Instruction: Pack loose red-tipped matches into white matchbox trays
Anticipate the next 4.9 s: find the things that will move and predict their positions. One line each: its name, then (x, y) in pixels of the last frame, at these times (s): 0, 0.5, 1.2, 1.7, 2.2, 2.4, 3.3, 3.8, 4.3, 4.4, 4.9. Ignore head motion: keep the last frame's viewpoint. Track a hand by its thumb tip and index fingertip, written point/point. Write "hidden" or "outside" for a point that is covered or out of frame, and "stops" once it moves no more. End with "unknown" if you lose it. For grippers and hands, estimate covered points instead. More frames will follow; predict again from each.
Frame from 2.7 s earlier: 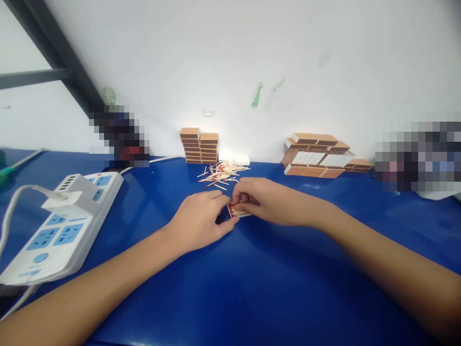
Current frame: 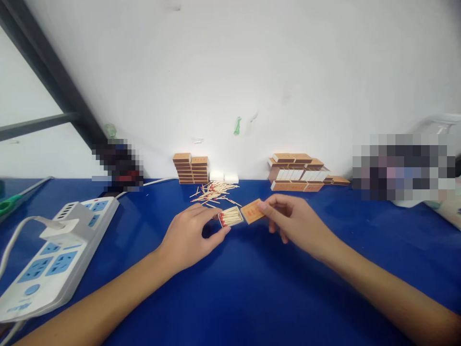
brown matchbox sleeve: (252, 211) (251, 215) (233, 214) (198, 155) stops
white matchbox tray: (231, 177) (231, 177) (231, 177) (231, 177) (231, 177) (231, 177) (228, 175) (215, 209) (230, 256) (227, 248) (218, 228)
red-tipped match: hidden hidden (214, 219) (214, 219) (214, 219) (214, 219) (214, 219) (214, 219) (210, 219) (212, 219) (216, 229)
left hand: (225, 227)/(223, 213) (230, 233)/(230, 218) (225, 225)/(224, 209) (199, 159)/(196, 152) (200, 160)/(202, 157) (227, 210)/(230, 202) (215, 231)/(218, 228) (218, 225)/(213, 205) (229, 271)/(230, 251) (226, 263)/(225, 244) (220, 237)/(216, 226)
right hand: (254, 204)/(261, 215) (255, 206)/(254, 203) (249, 228)/(237, 215) (247, 241)/(239, 234) (255, 227)/(252, 232) (297, 178)/(296, 183) (227, 178)/(226, 179) (227, 211)/(229, 218) (215, 219)/(217, 220) (217, 215)/(221, 218) (223, 204)/(228, 208)

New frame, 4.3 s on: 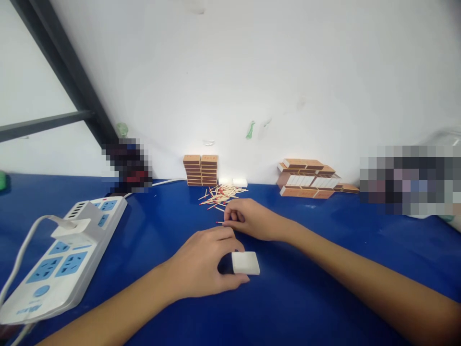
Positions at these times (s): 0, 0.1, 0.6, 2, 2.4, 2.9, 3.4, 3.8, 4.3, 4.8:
white matchbox tray: (246, 262) (242, 253) (232, 232) (234, 233) (228, 228) (236, 239) (227, 227) stops
red-tipped match: (222, 223) (224, 222) (230, 233) hidden hidden hidden hidden hidden hidden hidden
left hand: (246, 278)/(245, 257) (242, 270)/(240, 249) (234, 242)/(229, 230) (236, 245)/(231, 232) (230, 235)/(224, 226) (239, 249)/(233, 236) (228, 235)/(223, 225) (228, 238)/(224, 225) (224, 234)/(220, 229) (226, 234)/(221, 231)
right hand: (227, 223)/(230, 223) (229, 218)/(234, 222) (237, 207)/(240, 211) (231, 210)/(232, 212) (229, 216)/(231, 218) (225, 211)/(226, 207) (231, 211)/(234, 213) (228, 212)/(227, 210) (227, 223)/(229, 226) (224, 229)/(229, 234)

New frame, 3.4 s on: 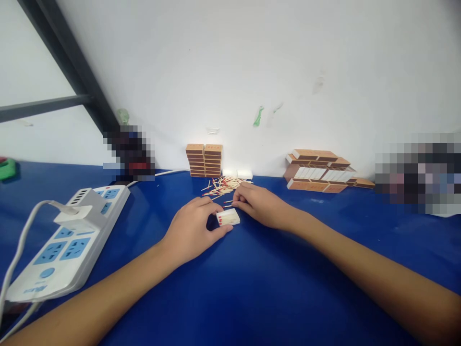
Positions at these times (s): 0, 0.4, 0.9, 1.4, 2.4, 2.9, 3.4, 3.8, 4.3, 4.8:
white matchbox tray: (228, 218) (229, 221) (227, 220) (227, 220) (230, 217) (229, 220) (233, 225) (246, 238) stops
small bunch of red-tipped matches: hidden hidden hidden hidden hidden (221, 190) (237, 210) (245, 213) stops
left hand: (230, 226)/(224, 216) (229, 229)/(225, 216) (225, 225)/(222, 220) (227, 225)/(223, 222) (226, 225)/(222, 217) (225, 227)/(223, 219) (229, 231)/(226, 223) (239, 245)/(241, 231) (240, 248)/(242, 233) (241, 250)/(242, 235)
right hand: (233, 203)/(236, 204) (230, 203)/(229, 201) (228, 214)/(231, 217) (226, 220)/(230, 225) (232, 209)/(236, 212) (223, 192)/(225, 192) (238, 211)/(244, 212) (254, 214)/(255, 215) (264, 205)/(269, 211) (248, 213)/(250, 214)

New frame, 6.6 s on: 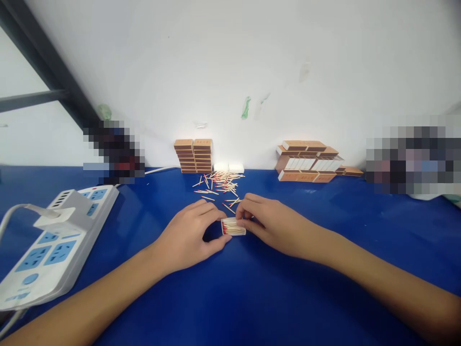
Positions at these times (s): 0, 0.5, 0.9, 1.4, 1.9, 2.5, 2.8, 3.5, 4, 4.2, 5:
white matchbox tray: (233, 227) (233, 226) (233, 224) (231, 224) (231, 225) (231, 224) (231, 215) (232, 224) stops
left hand: (229, 235)/(228, 224) (228, 236)/(229, 223) (228, 231)/(228, 221) (227, 233)/(227, 222) (226, 232)/(227, 223) (227, 234)/(226, 223) (225, 225)/(224, 215) (229, 233)/(227, 221) stops
right hand: (242, 219)/(242, 223) (241, 222)/(242, 228) (249, 204)/(249, 204) (250, 216)/(251, 218) (242, 214)/(244, 218) (246, 226)/(250, 229) (244, 216)/(249, 218) (238, 220)/(236, 222) (241, 220)/(237, 221) (239, 223)/(234, 226) (243, 218)/(246, 221)

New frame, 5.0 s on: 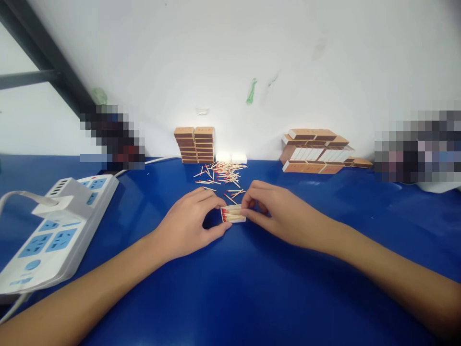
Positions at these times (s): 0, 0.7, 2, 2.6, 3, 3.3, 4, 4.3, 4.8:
small bunch of red-tipped matches: hidden hidden hidden hidden hidden (233, 180) (244, 183) (244, 186) (231, 211)
right hand: (245, 208)/(247, 212) (243, 195)/(245, 199) (230, 197)/(235, 197) (238, 197)/(243, 201) (232, 207)/(234, 212) (235, 184)/(241, 182) (253, 183)/(253, 186) (253, 185)/(255, 188) (241, 209)/(239, 213)

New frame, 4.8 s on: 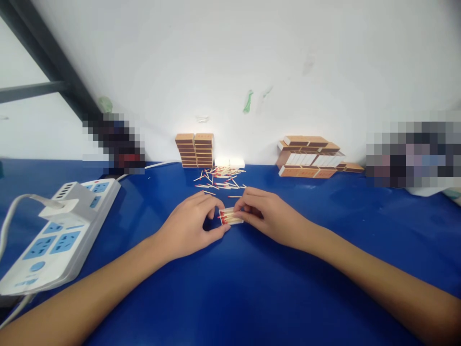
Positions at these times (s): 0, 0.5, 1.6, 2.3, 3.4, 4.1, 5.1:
white matchbox tray: (231, 216) (231, 217) (236, 227) (233, 222) (233, 217) (229, 209) (231, 213)
left hand: (227, 226)/(225, 215) (227, 226)/(225, 216) (235, 237)/(234, 225) (231, 231)/(230, 219) (229, 224)/(230, 214) (226, 217)/(225, 207) (228, 220)/(228, 206)
right hand: (239, 213)/(237, 216) (239, 215)/(239, 219) (236, 222)/(232, 226) (237, 218)/(237, 220) (239, 193)/(240, 197) (236, 202)/(235, 206) (236, 197)/(234, 200)

